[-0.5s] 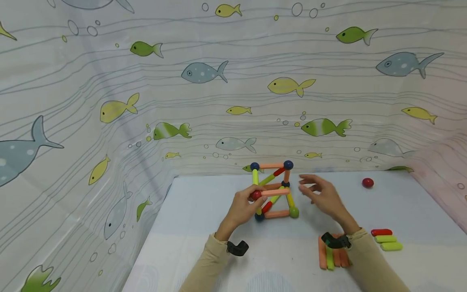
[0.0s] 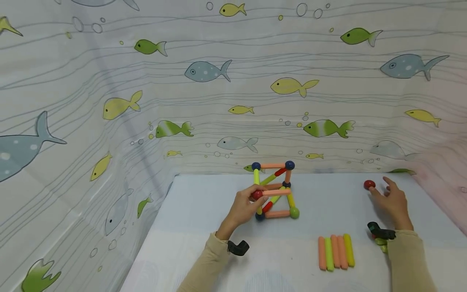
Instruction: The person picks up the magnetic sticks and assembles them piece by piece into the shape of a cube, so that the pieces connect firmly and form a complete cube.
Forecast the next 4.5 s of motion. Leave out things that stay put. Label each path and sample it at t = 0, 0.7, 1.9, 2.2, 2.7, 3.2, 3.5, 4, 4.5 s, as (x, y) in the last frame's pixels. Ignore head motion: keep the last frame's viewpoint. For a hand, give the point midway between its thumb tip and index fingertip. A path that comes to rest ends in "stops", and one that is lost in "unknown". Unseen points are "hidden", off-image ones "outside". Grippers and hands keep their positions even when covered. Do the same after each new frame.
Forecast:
red magnetic ball: (369, 185) (367, 187) (297, 191) stops
long pink magnetic stick: (322, 253) (322, 253) (322, 253) (322, 253) (322, 253) (323, 256) (320, 256) (309, 226) (298, 207)
right hand: (378, 183) (363, 186) (289, 192) (290, 191) (301, 200) (317, 243) (316, 245) (300, 217) (294, 199)

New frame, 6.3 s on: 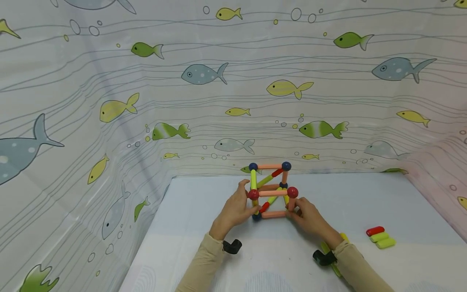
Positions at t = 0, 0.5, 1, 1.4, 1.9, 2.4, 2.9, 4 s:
short red magnetic stick: (375, 231) (375, 231) (375, 231) (375, 231) (374, 231) (373, 230) (355, 213) (265, 199)
left hand: (251, 195) (251, 202) (254, 203) (256, 203) (251, 194) stops
right hand: (285, 214) (284, 217) (284, 213) (288, 211) (326, 219) (367, 230) (350, 217) (263, 201)

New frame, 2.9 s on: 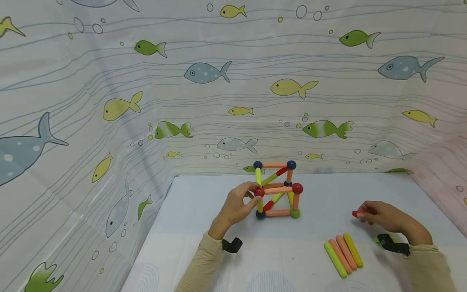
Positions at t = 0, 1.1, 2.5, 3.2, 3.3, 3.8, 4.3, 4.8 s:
short red magnetic stick: (360, 214) (268, 199) stops
long lime green magnetic stick: (335, 260) hidden (335, 261) (317, 239) (315, 241) (299, 221) (283, 211) (281, 209)
right hand: (354, 218) (266, 201) (323, 244) (304, 232) (303, 235) (289, 219) (274, 211) (273, 208)

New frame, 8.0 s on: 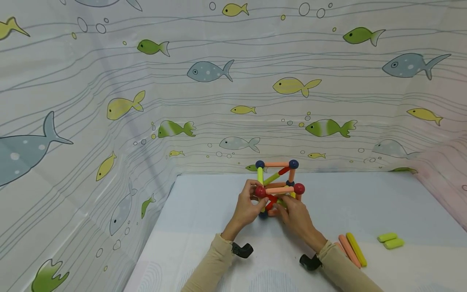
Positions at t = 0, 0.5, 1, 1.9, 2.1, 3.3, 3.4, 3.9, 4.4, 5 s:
long pink magnetic stick: (280, 190) (280, 190) (280, 191) (280, 190) (281, 190) (260, 184) (257, 180) (258, 176) stops
red magnetic ball: (299, 189) (299, 188) (299, 189) (299, 189) (300, 189) (273, 195) (265, 193) (261, 189) stops
long pink magnetic stick: (298, 199) (298, 197) (298, 198) (299, 198) (298, 200) (273, 209) (265, 206) (261, 202) (261, 201) hidden
short red magnetic stick: (271, 198) (271, 198) (271, 198) (271, 197) (271, 197) (255, 186) hidden hidden hidden hidden
long lime green magnetic stick: (283, 204) (284, 205) (284, 204) (285, 204) (286, 206) (265, 204) (260, 202) hidden hidden hidden
long pink magnetic stick: (341, 252) (341, 252) (341, 252) (341, 252) (341, 252) (341, 252) (341, 252) (341, 252) (340, 254) (332, 248)
left hand: (261, 193) (261, 193) (261, 193) (261, 194) (259, 192) (248, 197) (248, 196) (252, 198) (252, 184) (262, 189)
right hand: (270, 201) (272, 200) (272, 200) (275, 204) (291, 205) (272, 223) (266, 224) (260, 222) (319, 239) (330, 244)

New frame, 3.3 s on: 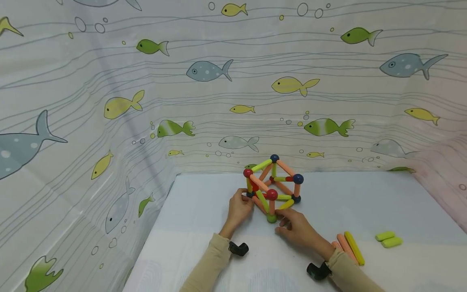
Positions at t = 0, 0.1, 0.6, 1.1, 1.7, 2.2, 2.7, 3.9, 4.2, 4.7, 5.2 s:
long pink magnetic stick: (259, 183) (256, 179) (257, 175) stops
red magnetic ball: (271, 195) (264, 192) (260, 188) stops
long pink magnetic stick: (271, 208) (264, 205) (260, 201) (260, 200) hidden hidden (259, 202) stops
long pink magnetic stick: (338, 248) (338, 248) (338, 248) (338, 252) (330, 246) (324, 242) (293, 195) (272, 186) stops
left hand: (247, 196) (247, 196) (251, 198) (251, 183) (261, 188) (259, 188) (258, 189) (256, 189) (257, 189) (260, 189) (261, 189)
right hand: (271, 222) (265, 223) (259, 221) (317, 238) (328, 243) (324, 245) (292, 200) (270, 188) stops

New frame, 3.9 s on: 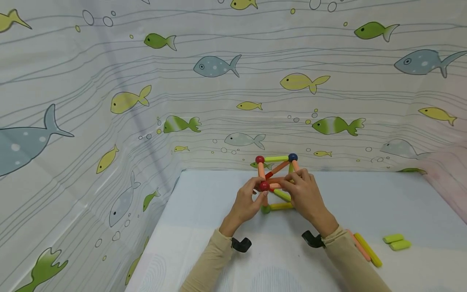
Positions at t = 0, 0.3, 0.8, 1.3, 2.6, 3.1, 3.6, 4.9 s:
short lime green magnetic stick: (393, 238) (393, 238) (393, 238) (393, 238) (393, 238) (385, 231) (379, 224) (280, 202)
right hand: (276, 187) (276, 187) (276, 187) (275, 186) (315, 186) unknown

